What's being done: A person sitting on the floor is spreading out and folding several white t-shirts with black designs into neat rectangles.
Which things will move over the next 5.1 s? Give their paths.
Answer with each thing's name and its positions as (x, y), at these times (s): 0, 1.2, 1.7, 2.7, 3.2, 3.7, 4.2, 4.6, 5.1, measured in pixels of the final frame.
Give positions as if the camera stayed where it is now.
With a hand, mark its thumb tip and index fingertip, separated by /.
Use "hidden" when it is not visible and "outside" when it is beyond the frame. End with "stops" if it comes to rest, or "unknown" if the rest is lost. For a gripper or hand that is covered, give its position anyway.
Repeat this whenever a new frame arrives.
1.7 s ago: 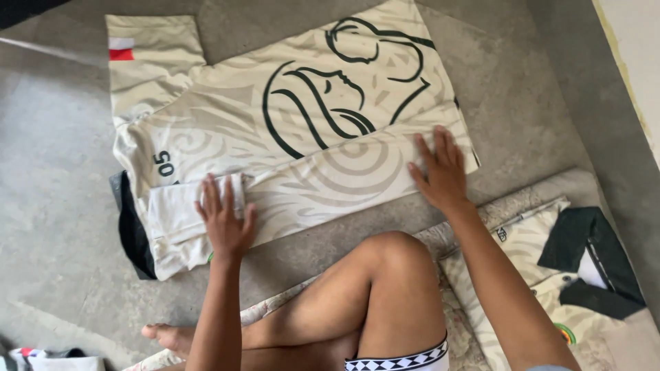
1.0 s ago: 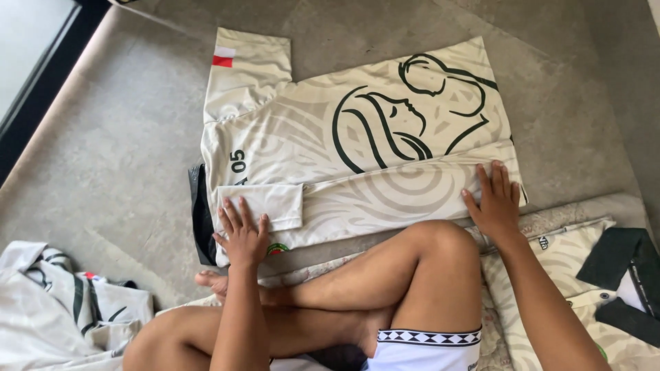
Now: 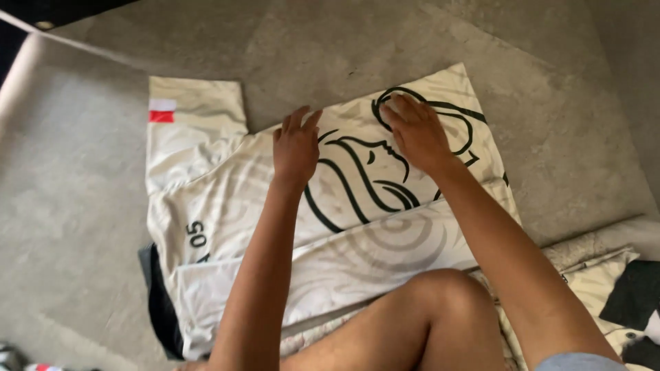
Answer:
white t-shirt with black line drawing: (325, 211) (325, 211) (325, 211) (321, 213) (325, 218) (334, 221) (358, 218) (351, 224) (349, 211)
left hand: (315, 130)/(320, 114) (216, 171)/(185, 144) (195, 196)/(169, 172) (205, 202)/(190, 179) (196, 188)/(196, 199) (157, 214)/(177, 207) (204, 306)/(218, 288) (241, 308)/(203, 327) (337, 221)/(336, 211)
right hand: (395, 129)/(381, 108) (376, 128)/(375, 97) (204, 183)/(189, 161) (216, 221)/(203, 216) (364, 132)/(352, 105) (457, 84)/(454, 75) (506, 149)/(502, 143) (499, 182)/(496, 163) (506, 163)/(516, 158)

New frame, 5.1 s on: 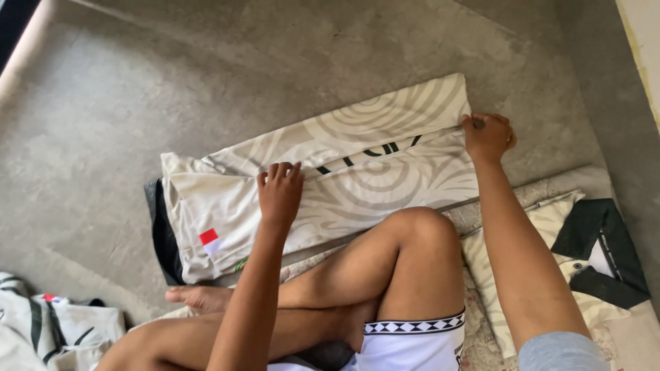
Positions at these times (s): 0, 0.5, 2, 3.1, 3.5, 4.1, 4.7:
white t-shirt with black line drawing: (320, 177) (322, 176) (320, 148) (311, 156) (299, 161) (293, 173) (291, 166)
left hand: (301, 177)/(300, 167) (299, 180)/(297, 178) (290, 168)/(282, 161) (213, 247)/(212, 254) (192, 246)/(190, 251) (154, 257)/(137, 263) (167, 257)/(162, 253)
right hand: (462, 119)/(472, 116) (478, 120)/(484, 123) (474, 151)/(487, 146) (357, 188)/(350, 177) (288, 233)/(286, 225) (288, 233)/(289, 225) (290, 228)/(292, 223)

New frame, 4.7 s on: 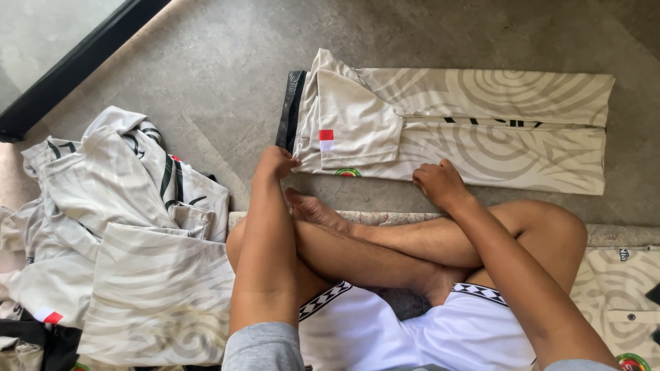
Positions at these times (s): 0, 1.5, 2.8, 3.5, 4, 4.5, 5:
white t-shirt with black line drawing: (445, 126) (466, 124) (438, 113) (435, 118) (448, 113) (448, 113) (471, 89)
left hand: (298, 163)/(291, 160) (449, 158)/(445, 149) (447, 113)/(441, 108) (452, 150)/(421, 112) (423, 112)/(408, 82) (403, 81)/(380, 61) (344, 107)/(329, 105)
right hand: (414, 182)/(416, 178) (579, 151)/(581, 144) (598, 163)/(601, 163) (598, 165)/(603, 168) (522, 135)/(541, 103) (498, 107)/(512, 74) (403, 118)/(412, 114)

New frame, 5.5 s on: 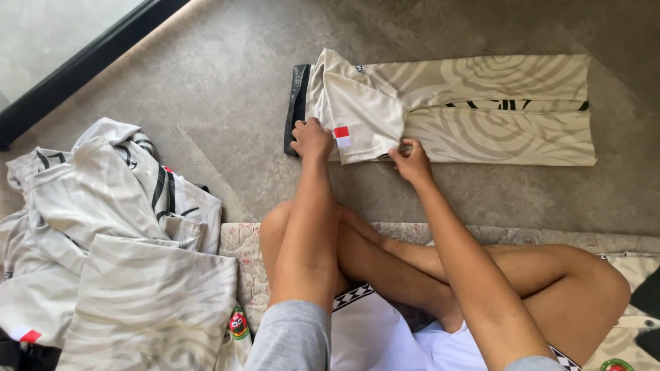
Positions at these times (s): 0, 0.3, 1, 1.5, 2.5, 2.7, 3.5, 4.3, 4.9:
white t-shirt with black line drawing: (438, 110) (441, 109) (452, 140) (466, 149) (440, 118) (440, 118) (440, 118) (428, 103) (422, 104)
left hand: (325, 131)/(316, 124) (335, 126)/(324, 120) (347, 119)/(331, 115) (344, 107)/(337, 122) (348, 121)/(337, 110) (358, 115)/(352, 95) (357, 99)/(350, 72) (291, 149)/(286, 151) (288, 149)/(286, 148)
right hand: (391, 151)/(405, 144) (391, 149)/(402, 149) (456, 161)/(473, 151) (416, 133)/(418, 138) (435, 164)/(445, 136) (460, 147)/(474, 127) (538, 137)/(570, 113) (376, 163)/(376, 160) (409, 164)/(411, 164)

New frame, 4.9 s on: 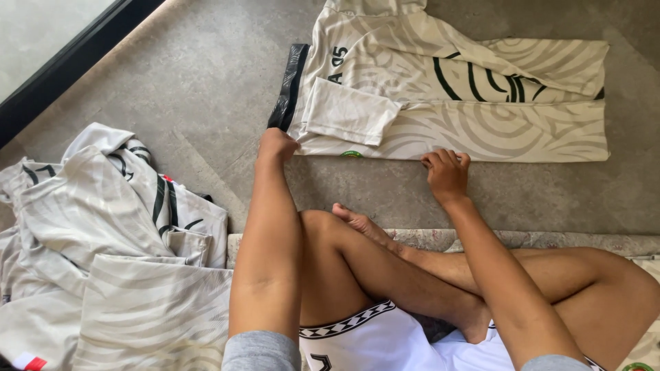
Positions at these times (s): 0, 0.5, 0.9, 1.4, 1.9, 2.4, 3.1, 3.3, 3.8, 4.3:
white t-shirt with black line drawing: (438, 98) (454, 94) (464, 93) (483, 89) (475, 96) (471, 96) (442, 95) (432, 83) (437, 102) (447, 120)
left hand: (294, 146)/(292, 144) (365, 120)/(367, 116) (407, 115)/(408, 95) (406, 100)/(398, 100) (410, 140)/(411, 137) (390, 155)/(391, 153) (289, 132)/(283, 125) (284, 124)/(281, 125) (357, 121)/(358, 93) (366, 123)/(359, 84)
right hand: (422, 160)/(424, 160) (550, 161)/(558, 157) (598, 151)/(609, 151) (604, 160)/(607, 163) (550, 152)/(552, 144) (487, 163)/(491, 164) (370, 118)/(371, 89) (367, 103)/(371, 96) (436, 142)/(438, 120) (571, 188)/(596, 205)

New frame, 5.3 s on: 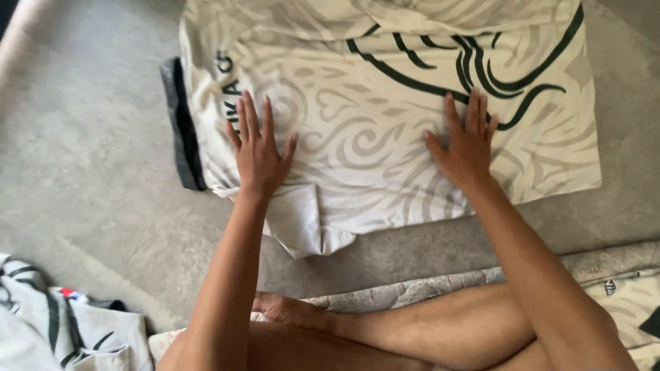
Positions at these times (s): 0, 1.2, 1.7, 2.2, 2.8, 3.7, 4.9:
white t-shirt with black line drawing: (387, 108) (426, 173) (395, 158) (388, 134) (389, 131) (393, 110) (391, 125)
left hand: (295, 135)/(267, 99) (339, 269)/(322, 250) (280, 254)/(271, 244) (278, 225)/(272, 226) (269, 206)/(261, 203) (371, 228)/(366, 217) (326, 239)/(309, 231)
right hand: (427, 137)/(449, 96) (384, 279)/(388, 259) (366, 274)/(371, 252) (344, 228)/(355, 217) (341, 220)/(350, 216) (537, 170)/(539, 179) (341, 259)/(347, 252)

